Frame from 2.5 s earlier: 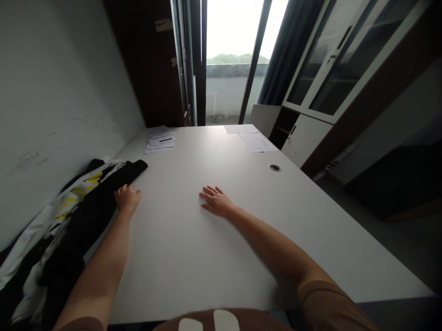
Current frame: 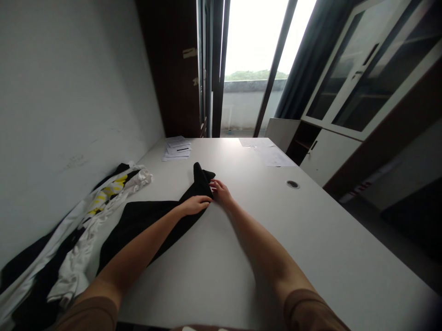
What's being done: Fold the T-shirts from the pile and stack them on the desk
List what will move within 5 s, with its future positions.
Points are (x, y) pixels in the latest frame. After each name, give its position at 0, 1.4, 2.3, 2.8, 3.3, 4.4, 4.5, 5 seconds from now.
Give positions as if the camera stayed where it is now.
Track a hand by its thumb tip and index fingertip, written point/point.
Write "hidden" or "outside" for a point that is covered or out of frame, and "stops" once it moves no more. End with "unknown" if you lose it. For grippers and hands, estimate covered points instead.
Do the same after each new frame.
black T-shirt with pink lettering: (155, 219) (190, 221) (194, 221) (201, 211) (203, 201) stops
left hand: (208, 202)/(211, 202) (194, 197)/(197, 197) (196, 187)/(197, 188) (204, 191)/(201, 191) (166, 179)/(167, 180) unknown
right hand: (214, 181)/(209, 179) (233, 178)/(232, 176) (207, 194)/(208, 189) (243, 173)/(241, 175) (267, 175)/(264, 177) (269, 185)/(271, 180) (271, 184)/(273, 179) (228, 189)/(226, 188)

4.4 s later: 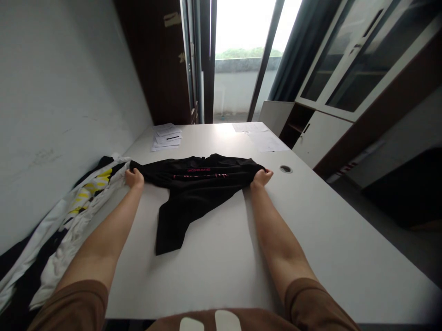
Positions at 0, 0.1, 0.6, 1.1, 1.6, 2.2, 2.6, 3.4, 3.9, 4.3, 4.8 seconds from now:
black T-shirt with pink lettering: (195, 190) (195, 190) (195, 190) (204, 200) (205, 204) (198, 201) (199, 202) (201, 198) (199, 188) (197, 181) (196, 179)
right hand: (263, 171)/(265, 167) (265, 171)/(267, 166) (221, 178)/(220, 177) (220, 180)/(218, 175) (217, 182)/(218, 173) (219, 179)/(223, 170) (227, 172)/(232, 166) (230, 164)/(233, 159) (227, 156)/(231, 151) (227, 158)/(227, 160) (203, 204)/(204, 196)

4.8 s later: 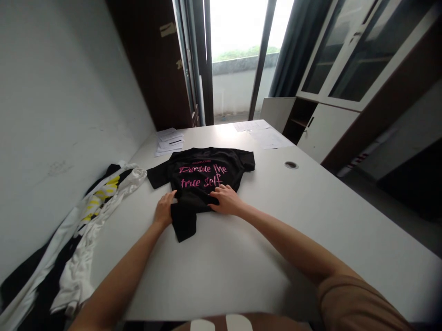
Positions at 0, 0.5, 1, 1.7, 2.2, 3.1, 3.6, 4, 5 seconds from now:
black T-shirt with pink lettering: (200, 182) (202, 190) (203, 189) (206, 198) (207, 202) (208, 200) (207, 200) (205, 200) (207, 204)
left hand: (175, 204)/(177, 192) (193, 215)/(189, 208) (193, 216)/(191, 216) (204, 248)/(211, 232) (160, 230)/(157, 230) (168, 205)/(173, 198) (160, 207)/(165, 202) (151, 201)/(153, 201) (276, 297)/(267, 279)
right hand: (209, 207)/(209, 198) (245, 205)/(244, 208) (228, 206)/(225, 204) (235, 214)/(230, 211) (241, 198)/(242, 191) (241, 173)/(244, 168) (249, 169)/(257, 165) (256, 166)/(266, 161) (266, 164)/(269, 161)

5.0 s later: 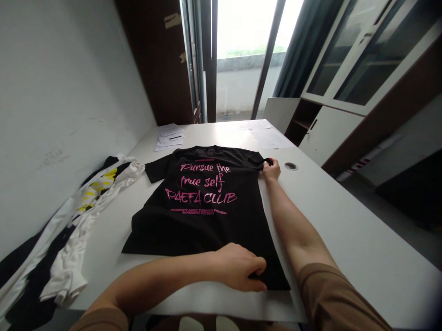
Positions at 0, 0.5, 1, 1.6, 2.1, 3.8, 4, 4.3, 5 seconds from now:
black T-shirt with pink lettering: (204, 200) (203, 198) (202, 198) (193, 198) (193, 199) (191, 207) (190, 205) (192, 207) (198, 207)
left hand: (267, 293)/(258, 276) (279, 288)/(276, 271) (264, 257)/(258, 246) (226, 248)/(228, 245) (191, 235)/(186, 241) (150, 172)/(151, 169) unknown
right hand: (266, 163)/(269, 159) (266, 163)/(267, 164) (261, 150)/(261, 154) (232, 134)/(234, 134) (200, 162)/(198, 163) (187, 202)/(187, 192) (188, 201)/(186, 191) (197, 174)/(196, 172) (224, 163)/(231, 155)

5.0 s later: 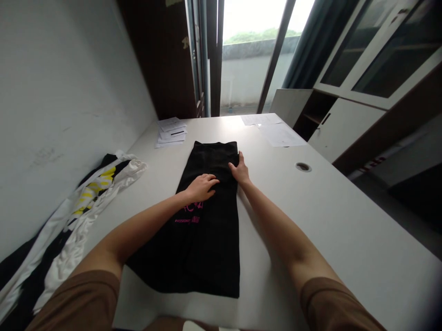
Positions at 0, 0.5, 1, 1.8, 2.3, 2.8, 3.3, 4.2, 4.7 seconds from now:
black T-shirt with pink lettering: (200, 211) (199, 210) (205, 212) (208, 213) (208, 211) (209, 212) (208, 212) (218, 215) (218, 216)
left hand: (214, 191)/(219, 182) (176, 210)/(175, 197) (168, 266)/(168, 261) (200, 281)/(201, 276) (220, 293)/(226, 271) (234, 295)/(230, 291) (243, 297)/(240, 291) (233, 267)/(241, 253) (223, 289)/(241, 270)
right hand: (230, 164)/(237, 154) (224, 158)/(217, 156) (231, 151)/(228, 147) (231, 154)/(227, 149) (226, 149)/(223, 142) (230, 157)/(233, 155) (229, 160)/(234, 158) (236, 169)/(237, 163) (248, 218)/(238, 207)

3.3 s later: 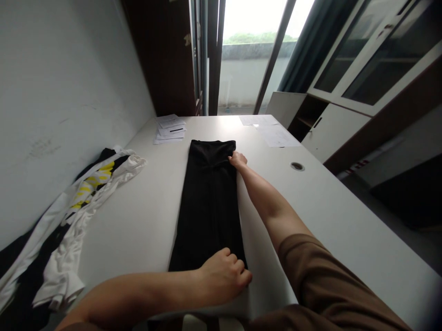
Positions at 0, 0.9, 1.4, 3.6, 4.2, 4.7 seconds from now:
black T-shirt with pink lettering: (209, 207) (219, 209) (219, 210) (211, 254) (211, 212) (210, 199)
left hand: (244, 284)/(241, 279) (236, 257)/(243, 243) (226, 277)/(243, 259) (177, 293)/(175, 316) (190, 175)/(199, 182) (193, 160)/(195, 162)
right hand: (229, 157)/(234, 156) (237, 166)/(237, 160) (248, 212)/(239, 202) outside (226, 174)/(226, 177) (223, 162)/(225, 161)

